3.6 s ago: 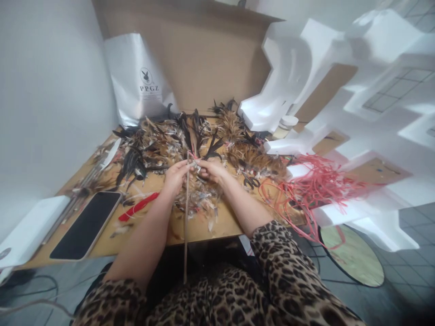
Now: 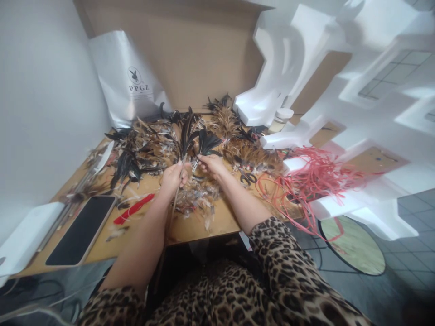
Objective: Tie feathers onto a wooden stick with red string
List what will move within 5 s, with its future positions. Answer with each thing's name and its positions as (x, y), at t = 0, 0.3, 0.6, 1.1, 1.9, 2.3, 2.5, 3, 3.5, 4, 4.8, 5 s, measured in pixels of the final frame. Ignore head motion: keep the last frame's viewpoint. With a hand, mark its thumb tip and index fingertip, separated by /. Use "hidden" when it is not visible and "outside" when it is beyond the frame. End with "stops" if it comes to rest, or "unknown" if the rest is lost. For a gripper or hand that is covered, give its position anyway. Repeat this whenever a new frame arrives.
bunch of black feathers: (194, 140) (196, 146) (195, 146) (193, 146) (195, 145) (195, 146) (179, 138) (155, 136) (154, 138) (161, 140) (181, 142) (185, 142)
small bunch of black feathers: hidden hidden hidden hidden hidden hidden (188, 118) (180, 118) (180, 99) (191, 115) (191, 140) (194, 141)
left hand: (184, 160)/(190, 166) (187, 161)/(191, 170) (189, 164)/(191, 176) (188, 163)/(194, 171) (190, 165)/(193, 176) (194, 167)/(195, 174) (182, 160)/(183, 168) (166, 156)/(168, 163) (165, 159)/(167, 163) (170, 160)/(172, 164) (182, 160)/(187, 171) (187, 162)/(188, 172)
right hand: (195, 154)/(199, 162) (191, 159)/(196, 167) (189, 161)/(195, 168) (190, 158)/(198, 165) (188, 163)/(199, 168) (186, 164)/(195, 171) (184, 149)/(190, 157) (183, 133)/(184, 134) (179, 122)/(181, 123) (185, 136)/(194, 139) (180, 162)/(190, 166) (182, 161)/(191, 166)

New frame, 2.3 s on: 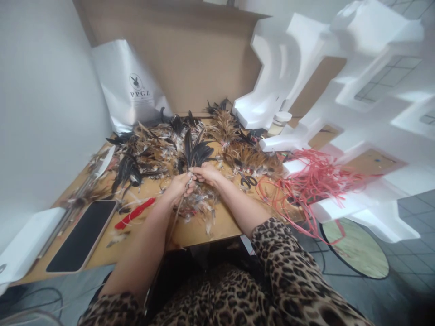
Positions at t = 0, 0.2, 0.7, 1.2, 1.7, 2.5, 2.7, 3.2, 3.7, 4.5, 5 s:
thin wooden stick: (171, 232) (172, 229) (170, 223) (172, 223) (174, 228) (174, 234) (173, 235) (169, 233) stops
bunch of black feathers: (195, 150) (179, 143) (156, 141) (155, 143) (161, 145) (182, 146) (185, 146) (187, 143) (192, 140) (189, 143) (189, 139)
small bunch of black feathers: hidden (188, 123) (180, 122) (180, 104) (191, 121) (192, 145) (195, 145) hidden hidden hidden hidden
left hand: (195, 171)/(195, 178) (183, 164)/(184, 172) (166, 160)/(169, 167) (165, 163)/(168, 167) (170, 164)/(173, 168) (182, 164)/(187, 174) (188, 166)/(189, 176) (193, 171)/(188, 175) (195, 172)/(195, 177) (193, 174)/(188, 177) (186, 172)/(190, 175)
right hand: (186, 168)/(196, 175) (184, 153)/(191, 161) (183, 137)/(184, 138) (179, 127)/(181, 127) (186, 140)/(194, 143) (181, 166)/(190, 170) (182, 166)/(192, 170) (186, 163)/(193, 169) (185, 163)/(179, 168) (183, 163)/(178, 170) unknown

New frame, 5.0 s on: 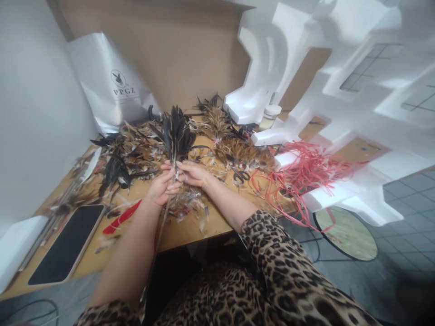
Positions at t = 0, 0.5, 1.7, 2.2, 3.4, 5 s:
thin wooden stick: (161, 232) (163, 235) (165, 234) (162, 236) (161, 239) (135, 218)
bunch of black feathers: (177, 136) (177, 137) (176, 136) (173, 139) (179, 141) (110, 131)
strand of red string: hidden hidden hidden hidden (261, 181) (195, 184)
left hand: (177, 171)/(180, 173) (174, 170)/(179, 175) (173, 169)/(176, 174) (171, 169)/(173, 172) (178, 173)/(181, 175) (113, 153)/(112, 157)

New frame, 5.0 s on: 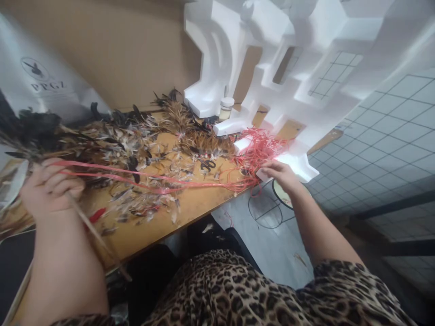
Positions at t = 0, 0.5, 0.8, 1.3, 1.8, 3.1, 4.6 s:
thin wooden stick: (92, 228) (84, 241) (91, 236) (102, 228) (125, 222) (127, 227) (129, 228)
bunch of black feathers: (31, 134) (41, 124) (48, 118) (59, 107) (104, 104) (115, 127) (122, 133)
strand of red string: (156, 178) (137, 187) (136, 189) (154, 237) (205, 179) (232, 74) (242, 129)
left hand: (42, 161)/(42, 166) (18, 170)/(11, 177) unknown
right hand: (261, 170)/(261, 168) (206, 220)/(204, 223) (214, 198)/(215, 197) (206, 274)/(201, 267) (272, 197)/(275, 205) (253, 30)/(252, 41) (267, 113)/(263, 118)

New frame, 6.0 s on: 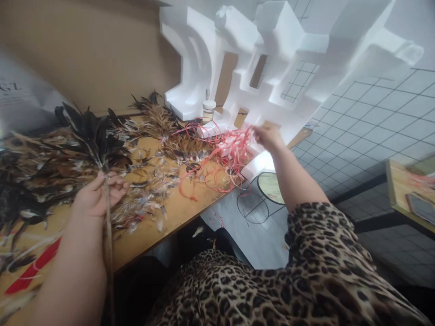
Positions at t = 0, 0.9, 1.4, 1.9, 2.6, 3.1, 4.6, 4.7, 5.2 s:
thin wooden stick: (110, 246) (107, 245) (106, 249) (105, 249) (104, 250) (106, 250) (116, 244) (116, 244) (122, 237)
bunch of black feathers: (95, 138) (92, 139) (81, 139) (75, 139) (79, 140) (78, 138) (87, 122) (89, 122) (89, 115)
tangle of red string: (230, 151) (228, 145) (220, 152) (221, 150) (218, 151) (209, 153) stops
strand of red string: hidden hidden hidden hidden (216, 113) (193, 121) (151, 162) (150, 168) (149, 174)
left hand: (104, 175)/(109, 177) (100, 175)/(102, 177) (93, 174)/(95, 176) (90, 174)/(93, 176) (94, 174)/(93, 177) (96, 173)/(95, 177) (111, 163)/(115, 169) (113, 162)/(118, 168) (115, 159)/(121, 168)
right hand: (254, 128)/(252, 134) (223, 73)/(223, 78) (223, 137)/(222, 139) (205, 165)/(205, 164) (212, 77)/(210, 83) (186, 90)/(184, 97) (146, 167)/(156, 175) (144, 173)/(156, 183) (145, 176)/(156, 186)

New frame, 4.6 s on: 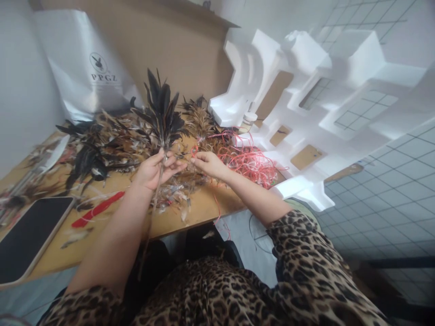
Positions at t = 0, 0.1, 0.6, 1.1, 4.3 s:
thin wooden stick: (151, 217) (151, 217) (157, 213) (161, 211) (123, 219)
bunch of black feathers: (160, 112) (162, 113) (164, 108) (172, 104) (113, 60)
strand of red string: (194, 156) (192, 161) (190, 166) (198, 169) (190, 156)
left hand: (164, 148)/(167, 155) (166, 148)/(169, 154) (168, 146)/(172, 154) (175, 147)/(179, 154) (131, 128)/(140, 132)
right hand: (189, 159)/(195, 169) (188, 164)/(193, 175) (188, 167)/(193, 178) (192, 161)/(196, 175) (226, 152)/(226, 150)

